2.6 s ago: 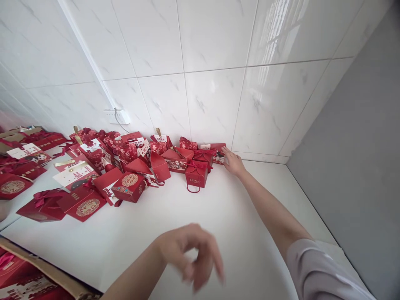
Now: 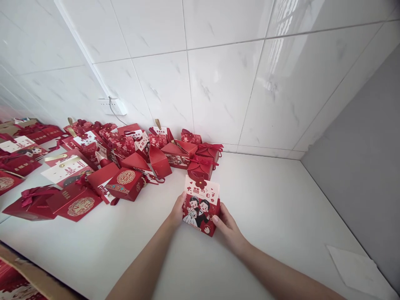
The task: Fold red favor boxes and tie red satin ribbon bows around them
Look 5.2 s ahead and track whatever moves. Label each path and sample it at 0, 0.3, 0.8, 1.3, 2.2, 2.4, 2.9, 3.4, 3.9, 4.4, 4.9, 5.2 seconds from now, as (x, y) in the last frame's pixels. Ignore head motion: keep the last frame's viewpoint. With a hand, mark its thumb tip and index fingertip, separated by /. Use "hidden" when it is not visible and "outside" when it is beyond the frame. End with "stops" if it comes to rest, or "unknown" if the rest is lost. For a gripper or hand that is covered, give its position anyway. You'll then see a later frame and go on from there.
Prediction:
red favor box with cartoon bride and groom: (201, 207) (201, 206) (202, 203) (201, 203) (201, 204) (201, 205) (204, 205) (209, 212) (195, 189) (201, 189) stops
left hand: (188, 190)/(201, 190) (187, 191)/(200, 190) (189, 188)/(201, 188) (189, 188)/(200, 188) (188, 188)/(199, 188) (188, 189)/(199, 188) (189, 202)/(190, 195) (193, 206)/(193, 197) (182, 188)/(188, 186) (190, 184)/(198, 184) (189, 189)/(197, 187) (191, 190)/(197, 185)
right hand: (214, 214)/(209, 202) (214, 214)/(208, 202) (216, 212)/(210, 201) (215, 214)/(209, 202) (215, 213)/(209, 200) (215, 212)/(209, 201) (221, 203)/(226, 182) (219, 201)/(210, 203) (214, 181)/(217, 163) (209, 196)/(207, 183) (210, 199)/(207, 185) (213, 193)/(206, 183)

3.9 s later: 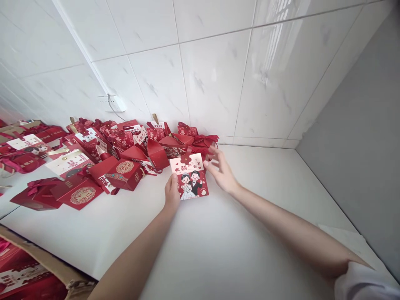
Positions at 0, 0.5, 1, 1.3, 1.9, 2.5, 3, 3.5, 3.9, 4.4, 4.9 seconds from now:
red favor box with cartoon bride and groom: (190, 178) (196, 177) (197, 179) (197, 177) (197, 178) (198, 177) (192, 173) (199, 182) (196, 181) (193, 178) (192, 171)
left hand: (177, 175)/(184, 175) (184, 172)/(194, 173) (184, 177)/(193, 176) (186, 177)/(193, 174) (186, 178)/(193, 175) (184, 177)/(194, 174) (177, 170)/(185, 169) (196, 190)/(192, 167) (190, 186)/(195, 169) (186, 181)/(194, 171) (179, 172)/(185, 166)
right hand: (205, 164)/(208, 149) (203, 182)/(201, 172) (203, 185)/(202, 173) (206, 179)/(201, 172) (205, 181)/(202, 173) (206, 182)/(202, 173) (206, 184)/(198, 185) (206, 192)/(202, 177) (204, 197)/(199, 171) (204, 195)/(201, 170) (206, 188)/(205, 168)

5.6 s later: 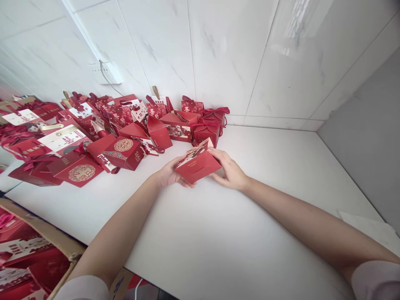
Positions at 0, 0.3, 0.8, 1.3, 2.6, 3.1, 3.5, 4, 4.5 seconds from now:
red favor box with cartoon bride and groom: (198, 163) (199, 166) (204, 161) (205, 162) (203, 181) (200, 178) (201, 167) (204, 161) (211, 172)
left hand: (186, 155)/(199, 171) (189, 158)/(200, 161) (185, 154)/(195, 184) (187, 157)/(194, 187) (194, 159)/(200, 181) (191, 159)/(199, 177) (189, 157)/(201, 171) (194, 164)/(193, 152) (207, 183)/(207, 168)
right hand: (210, 176)/(207, 150) (209, 183)/(207, 154) (214, 169)/(213, 153) (214, 170)/(215, 155) (206, 201)/(205, 182) (205, 199)/(202, 187) (204, 192)/(200, 193) (212, 175)/(213, 163) (214, 162)/(203, 154)

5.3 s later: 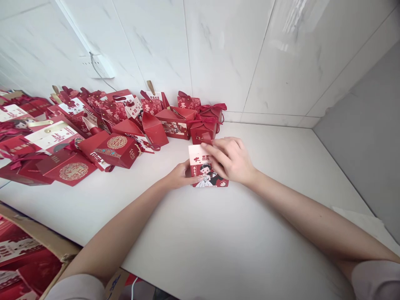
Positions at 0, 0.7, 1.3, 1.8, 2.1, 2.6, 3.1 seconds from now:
red favor box with cartoon bride and groom: (208, 167) (208, 167) (208, 169) (198, 189) (202, 192) (204, 193) (200, 170)
left hand: (203, 179)/(204, 163) (203, 179)/(205, 163) (201, 176)/(202, 161) (200, 176)/(200, 172) (202, 184)/(201, 186) (204, 185)/(202, 185) (195, 164)/(193, 157)
right hand: (213, 158)/(203, 146) (216, 157)/(208, 147) (214, 155)/(220, 138) (204, 175)/(206, 174) (206, 179)/(208, 182) (205, 176)/(207, 182) (208, 155)/(207, 156)

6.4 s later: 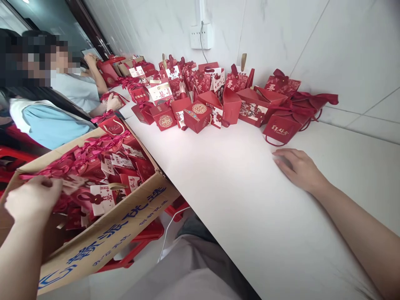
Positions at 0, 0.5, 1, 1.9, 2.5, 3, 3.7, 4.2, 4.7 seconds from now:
red favor box with cartoon bride and groom: (72, 183) (74, 176) (91, 170) hidden hidden hidden hidden hidden hidden
red favor box with white label and window: (211, 103) (211, 103) (211, 103) (207, 98) (230, 82) (245, 143) (246, 154) (266, 133) (262, 133)
left hand: (68, 181)/(58, 186) (79, 177)/(66, 184) (91, 158)/(83, 167) (223, 111)/(211, 97) (243, 113)/(239, 107) (247, 108)/(253, 123) (223, 146)/(254, 142) (253, 134)/(261, 133) (254, 132)/(258, 129)
right hand: (278, 162)/(274, 155) (278, 162)/(273, 155) (277, 161)/(273, 154) (275, 155)/(270, 149) (276, 154)/(271, 146) (263, 175)/(272, 137) (267, 160)/(268, 149) (281, 150)/(277, 132) (270, 161)/(280, 134)

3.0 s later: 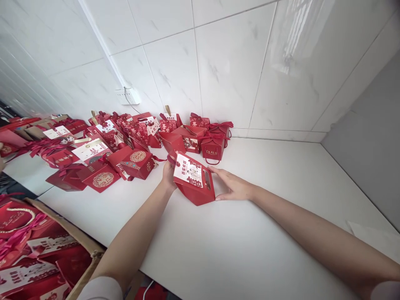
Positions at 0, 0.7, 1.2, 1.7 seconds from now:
red favor box with white label and window: (193, 179) (198, 189) (206, 164) (203, 164)
left hand: (180, 153)/(190, 162) (170, 195)/(199, 176) (196, 169)/(203, 165) (196, 166)/(200, 162)
right hand: (218, 202)/(210, 167) (215, 188)/(212, 176) (219, 176)/(211, 161) (219, 186)/(214, 162)

